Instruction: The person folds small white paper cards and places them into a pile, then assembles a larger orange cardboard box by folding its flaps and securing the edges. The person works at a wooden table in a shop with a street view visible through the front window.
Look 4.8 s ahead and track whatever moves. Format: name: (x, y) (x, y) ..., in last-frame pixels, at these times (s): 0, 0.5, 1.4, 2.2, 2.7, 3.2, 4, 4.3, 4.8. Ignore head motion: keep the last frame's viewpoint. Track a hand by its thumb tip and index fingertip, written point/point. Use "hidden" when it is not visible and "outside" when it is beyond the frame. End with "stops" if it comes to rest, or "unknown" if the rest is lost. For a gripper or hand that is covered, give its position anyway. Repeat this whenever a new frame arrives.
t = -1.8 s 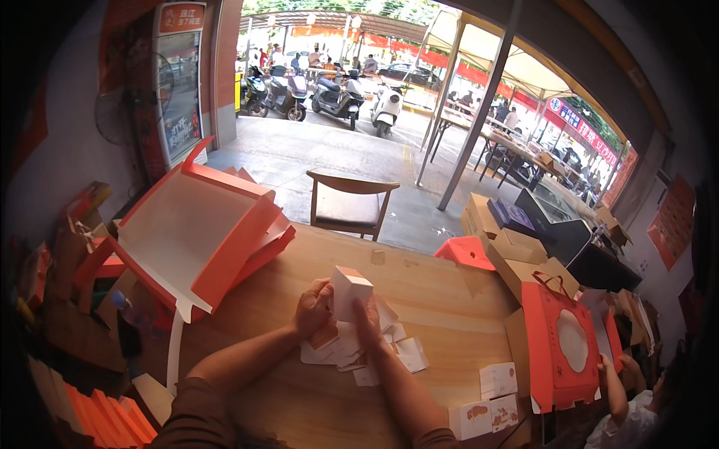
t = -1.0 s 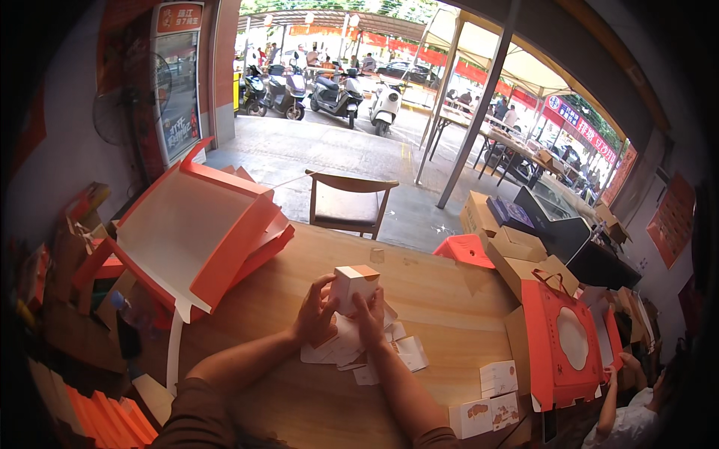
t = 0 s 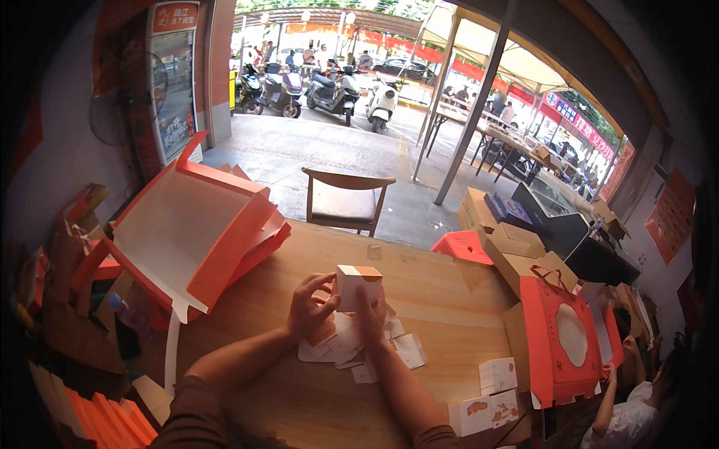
small white carton with orange patch: (358, 288) (354, 292) (342, 294) (350, 284) (347, 287) (350, 284) (341, 295) (339, 294) (331, 294)
left hand: (336, 298)/(336, 273) (332, 297)/(338, 269) (301, 253)/(309, 249) (334, 298)/(339, 284) (336, 299)/(333, 285) (325, 295)/(328, 289) (330, 295)/(327, 276) (333, 300)/(328, 274) (317, 286)/(331, 281)
right hand: (362, 288)/(364, 278) (362, 288)/(359, 276) (357, 299)/(351, 282) (342, 301)/(342, 293) (351, 297)/(352, 280) (353, 293)/(357, 281) (357, 292)/(392, 274) (349, 296)/(386, 272) (359, 295)/(360, 281)

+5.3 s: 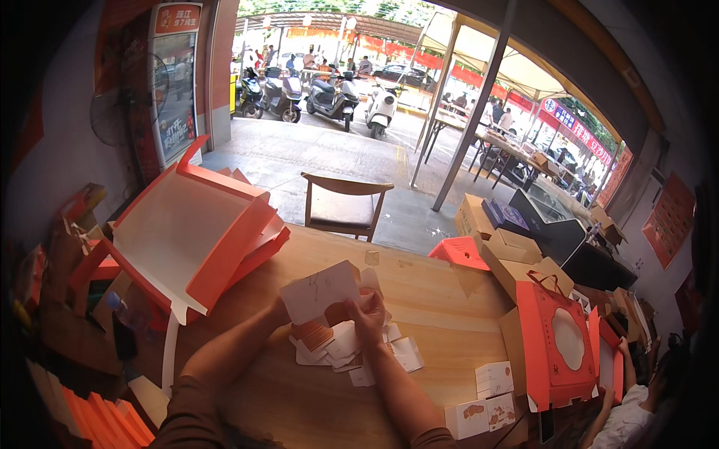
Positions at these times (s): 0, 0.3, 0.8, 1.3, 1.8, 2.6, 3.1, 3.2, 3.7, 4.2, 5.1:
small white carton with orange patch: (322, 294) (321, 298) (321, 317) (332, 318) (324, 333) (322, 330) (327, 334) stops
small white carton with round brown emblem: (493, 378) (493, 378) (493, 378) (493, 378) (493, 378) (493, 378) (493, 378) (493, 378) (491, 363) (361, 276) (329, 277)
left hand: (297, 286)/(318, 288) (294, 265)/(323, 279) (323, 291)/(321, 280) (337, 322)/(339, 292) (339, 335)/(336, 297) (331, 330)/(328, 290) (428, 374)/(454, 343) (459, 391)/(484, 361) (482, 384)/(486, 361) (357, 309)/(335, 252) (326, 304)/(312, 274)
right hand: (347, 299)/(359, 291) (344, 302)/(359, 281) (344, 308)/(358, 276) (351, 311)/(361, 277) (338, 307)/(334, 293) (336, 306)/(331, 289) (322, 301)/(318, 287) (328, 303)/(322, 289) (320, 303)/(315, 290) (328, 300)/(331, 277) (329, 304)/(340, 282)

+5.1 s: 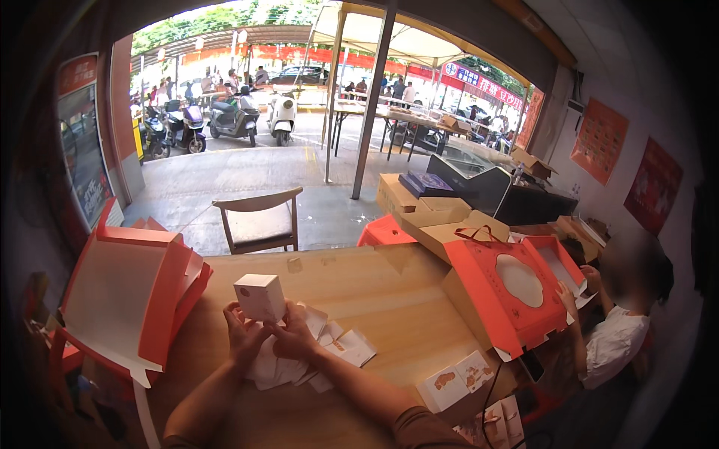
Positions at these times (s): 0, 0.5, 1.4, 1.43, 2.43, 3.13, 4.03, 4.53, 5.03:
small white carton with round brown emblem: (259, 297) (267, 304) (273, 303) (274, 304) (263, 315) (270, 310) (275, 309) (271, 305) (278, 307)
left hand: (264, 324)/(243, 299) (247, 315)/(226, 291) (246, 316)/(234, 298) (247, 315)/(235, 298) (243, 309)/(236, 305) (239, 305)/(238, 304) (245, 305)/(251, 309) (243, 305)/(248, 310) (253, 313)/(255, 317)
right hand: (269, 323)/(272, 299) (281, 317)/(281, 290) (284, 305)/(283, 292) (284, 305)/(282, 292) (274, 315)/(278, 303) (291, 313)/(289, 300) (293, 311)/(289, 305) (282, 316)/(284, 306) (292, 311)/(290, 302)

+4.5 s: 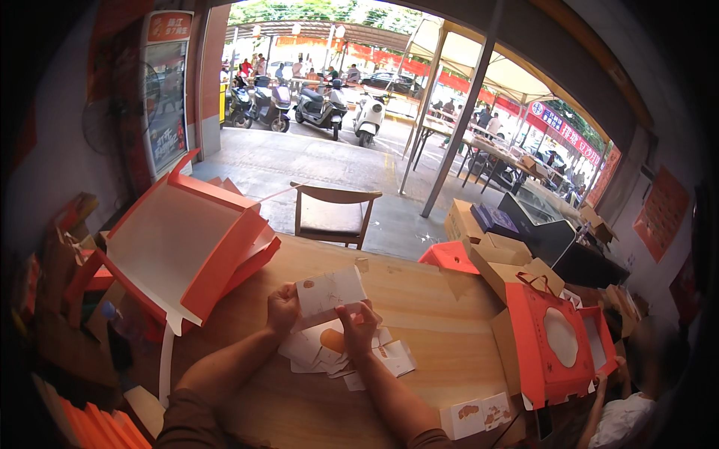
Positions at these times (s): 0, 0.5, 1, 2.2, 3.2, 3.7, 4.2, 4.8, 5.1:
small white carton with round brown emblem: (330, 295) (337, 299) (331, 301) (329, 319) (319, 336) stops
small white carton with brown pastry picture: (464, 419) (464, 419) (464, 419) (464, 419) (470, 419) (372, 304) (319, 291) (316, 298) (328, 299)
left hand: (300, 287)/(304, 293) (309, 298)/(308, 302) (318, 326)/(321, 301) (331, 338)/(332, 313) (458, 436)/(471, 405) (363, 323)/(351, 272) (306, 291)/(302, 270) (301, 290)/(312, 283) (307, 291)/(311, 277)
right hand: (337, 308)/(342, 300) (348, 307)/(348, 297) (346, 303)/(346, 298) (329, 314)/(331, 291) (335, 296)/(324, 281) (334, 293)/(321, 278) (322, 312)/(327, 287) (342, 302)/(337, 285) (339, 300)/(341, 285)

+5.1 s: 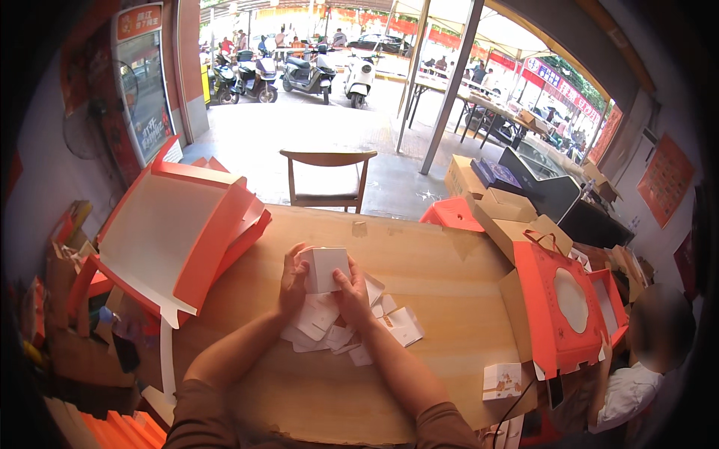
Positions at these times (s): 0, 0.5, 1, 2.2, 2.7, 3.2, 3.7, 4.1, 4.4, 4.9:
small white carton with brown pastry picture: (326, 269) (327, 271) (327, 270) (343, 265) (318, 281) (340, 265) (335, 265) (341, 260) (337, 261) (335, 263)
left hand: (303, 264)/(305, 247) (313, 284)/(306, 251) (307, 269)/(303, 253) (297, 258)/(301, 246) (271, 252)/(308, 252) (312, 275)/(317, 268) (315, 273)/(315, 261) (318, 274)/(312, 251) (321, 277)/(312, 253) (322, 279)/(317, 257)
right hand: (337, 270)/(338, 253) (336, 272)/(344, 249) (343, 271)/(345, 249) (356, 267)/(361, 248) (335, 287)/(328, 269) (333, 283)/(334, 270) (328, 285)/(328, 270) stops

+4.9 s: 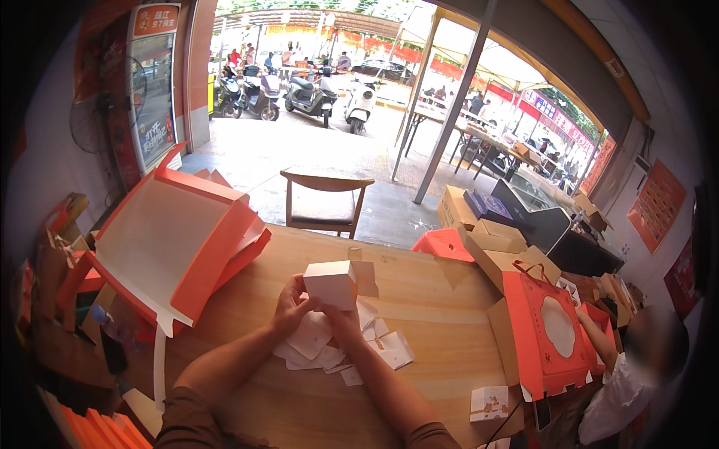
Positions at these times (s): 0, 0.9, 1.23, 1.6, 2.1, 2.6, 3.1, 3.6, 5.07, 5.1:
small white carton with brown pastry picture: (331, 285) (335, 286) (331, 290) (329, 296) (330, 295) (327, 292) (325, 292) (332, 301) (305, 302) (305, 301)
left hand: (318, 300)/(313, 278) (315, 294)/(314, 290) (308, 282)/(314, 277) (315, 296)/(315, 276) (310, 294)/(312, 285) (312, 291)/(318, 280) (312, 288)/(321, 283) (328, 311)/(325, 280) (310, 306)/(321, 286) (309, 305)/(320, 285)
right hand: (322, 304)/(321, 291) (338, 294)/(338, 281) (347, 291)/(341, 279) (345, 293)/(337, 282) (350, 297)/(344, 282) (337, 296)/(342, 286) (340, 295)/(335, 291) (346, 295)/(325, 288) (337, 296)/(326, 281) (337, 296)/(328, 281)

